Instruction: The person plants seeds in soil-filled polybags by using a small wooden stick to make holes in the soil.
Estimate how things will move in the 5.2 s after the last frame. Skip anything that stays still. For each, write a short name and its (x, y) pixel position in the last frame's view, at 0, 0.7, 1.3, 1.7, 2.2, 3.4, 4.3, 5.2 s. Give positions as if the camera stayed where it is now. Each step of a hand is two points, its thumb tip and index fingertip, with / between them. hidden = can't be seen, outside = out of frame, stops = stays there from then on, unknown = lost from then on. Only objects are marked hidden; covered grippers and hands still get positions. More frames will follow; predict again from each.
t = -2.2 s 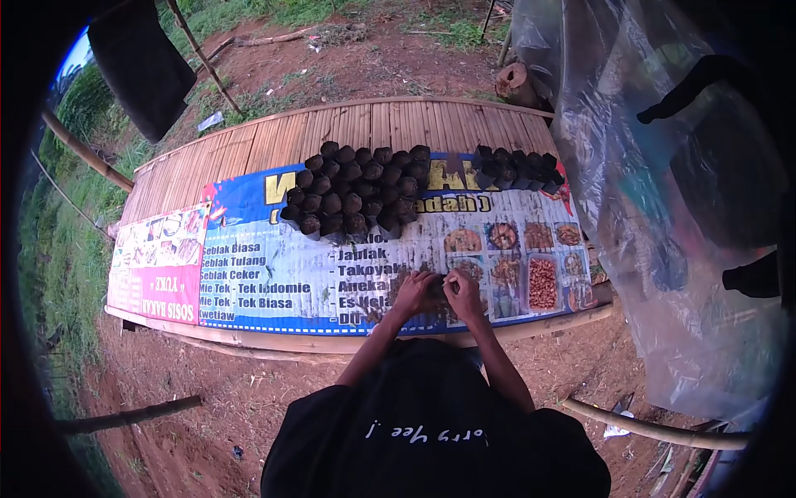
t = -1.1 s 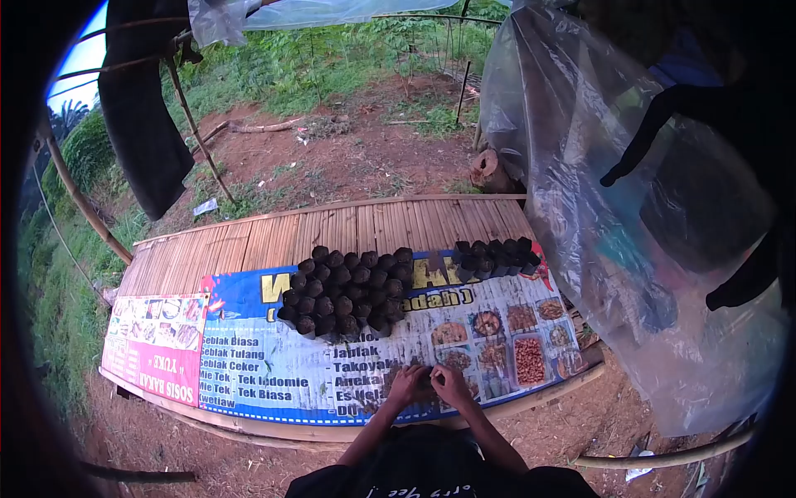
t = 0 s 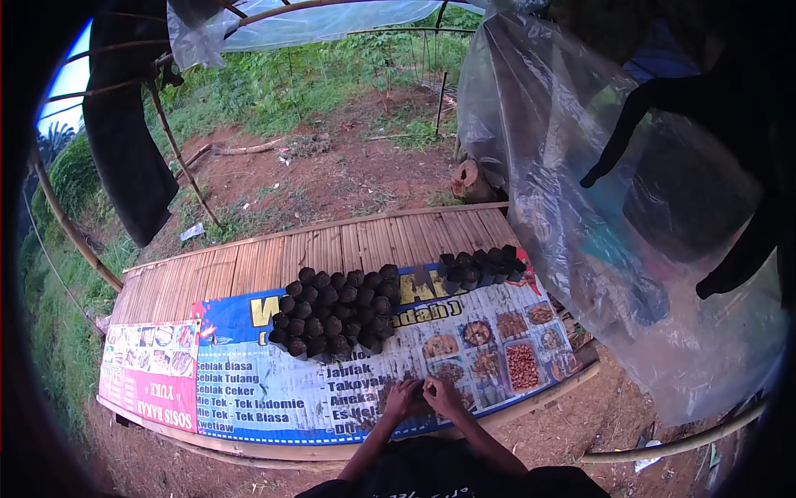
small black soil-filled polybag: (418, 395) (419, 393) (419, 392) (418, 392) (422, 392) (424, 390) (438, 383) (442, 381)
right hand: (427, 389)/(429, 385) (428, 386)/(431, 383) (426, 388)/(428, 384) (425, 391)/(427, 388) (429, 386)/(430, 382) (514, 362)/(518, 352) (508, 353)/(513, 350) (450, 371)/(451, 366)

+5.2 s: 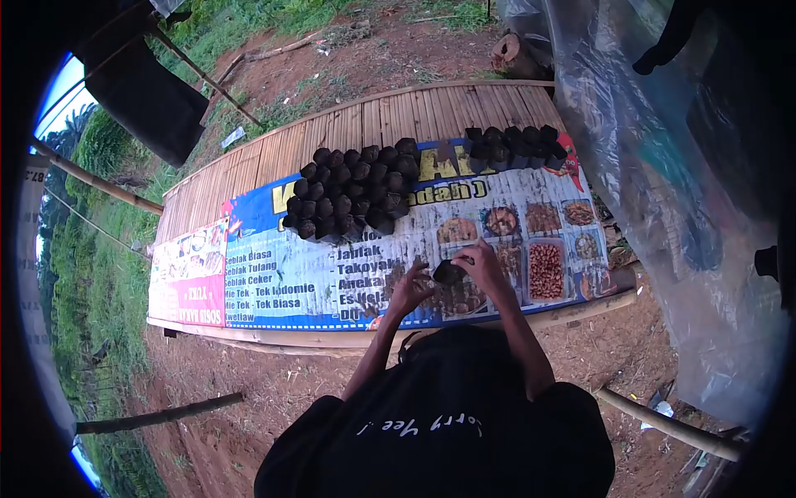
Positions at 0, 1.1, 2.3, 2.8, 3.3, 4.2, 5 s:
left hand: (436, 293)/(427, 263) (440, 296)/(430, 267) (445, 295)/(439, 270) (447, 293)/(444, 271) (447, 283)/(448, 264) (438, 275)/(422, 262) (434, 275)/(429, 276)
right hand: (455, 262)/(457, 256) (449, 274)/(450, 270) (445, 275)/(450, 263) (448, 274)/(450, 265) (447, 273)/(446, 261) (452, 264)/(456, 257) (457, 267)/(460, 269)

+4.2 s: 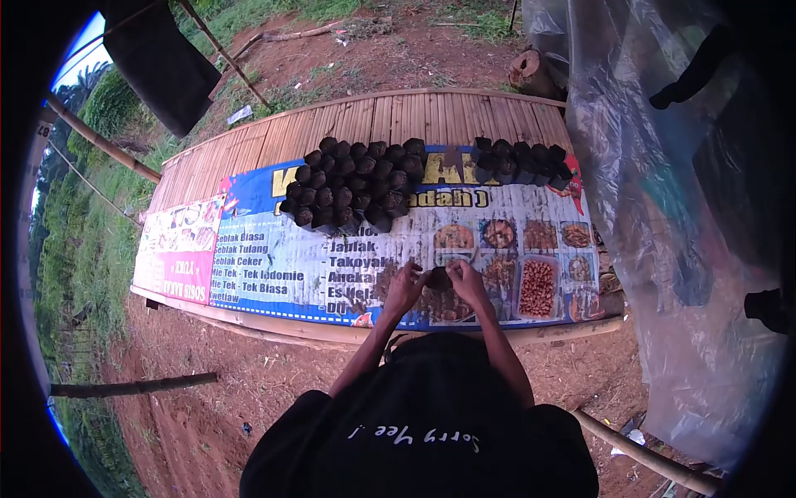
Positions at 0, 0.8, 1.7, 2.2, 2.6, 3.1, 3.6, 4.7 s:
small black soil-filled polybag: (437, 279) (439, 280) (435, 280) (429, 287) (431, 285) (422, 288) stops
left hand: (431, 279)/(417, 264) (427, 279)/(422, 279) (421, 277)/(416, 277) (418, 286)/(412, 280) (424, 280)/(418, 275) (412, 285)/(409, 281) stops
right hand: (446, 270)/(450, 264) (451, 274)/(453, 276) (446, 277)/(450, 281) (437, 287)/(445, 300) (434, 289)/(441, 298) (430, 289)/(436, 296) (429, 283)/(435, 288) (429, 292)/(436, 297)

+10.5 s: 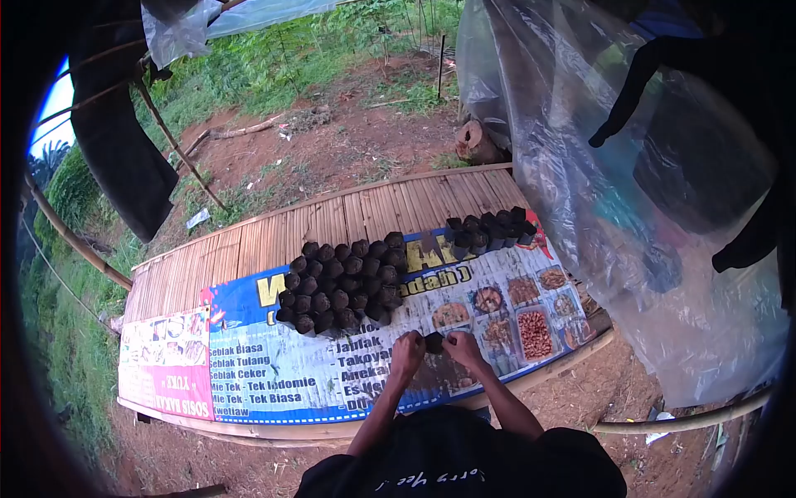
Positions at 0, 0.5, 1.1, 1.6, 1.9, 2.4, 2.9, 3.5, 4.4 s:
small black soil-filled polybag: (434, 342) (430, 338) (435, 352) (436, 362) (435, 364) (439, 366) (441, 367) (441, 368) (440, 361)
left hand: (423, 342)/(419, 340) (418, 336)/(415, 336) (423, 351)/(421, 350) (425, 362)/(423, 360) (425, 362)/(422, 359) (429, 363)/(425, 360) (431, 360)/(428, 359) (431, 364)/(428, 362) (430, 355)/(427, 353)
right hand: (442, 341)/(449, 344) (436, 334)/(444, 337) (443, 346)/(448, 348) (445, 356)/(449, 362) (444, 360)/(448, 364) (447, 363)/(450, 367) (449, 362)/(452, 367) (451, 365)/(455, 370) (450, 357)/(453, 363)

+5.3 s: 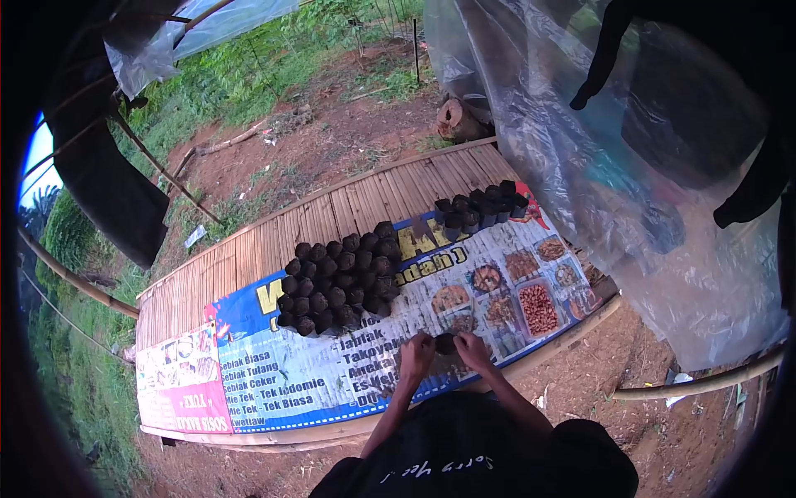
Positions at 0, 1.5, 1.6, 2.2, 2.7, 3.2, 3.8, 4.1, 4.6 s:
right hand: (454, 336)/(459, 342) (448, 338)/(452, 344) (446, 339)/(451, 345) (446, 346)/(450, 354) (445, 347)/(452, 349) (444, 349)/(451, 352) (445, 358)/(455, 360) (447, 351)/(453, 354) (450, 348)/(457, 351)

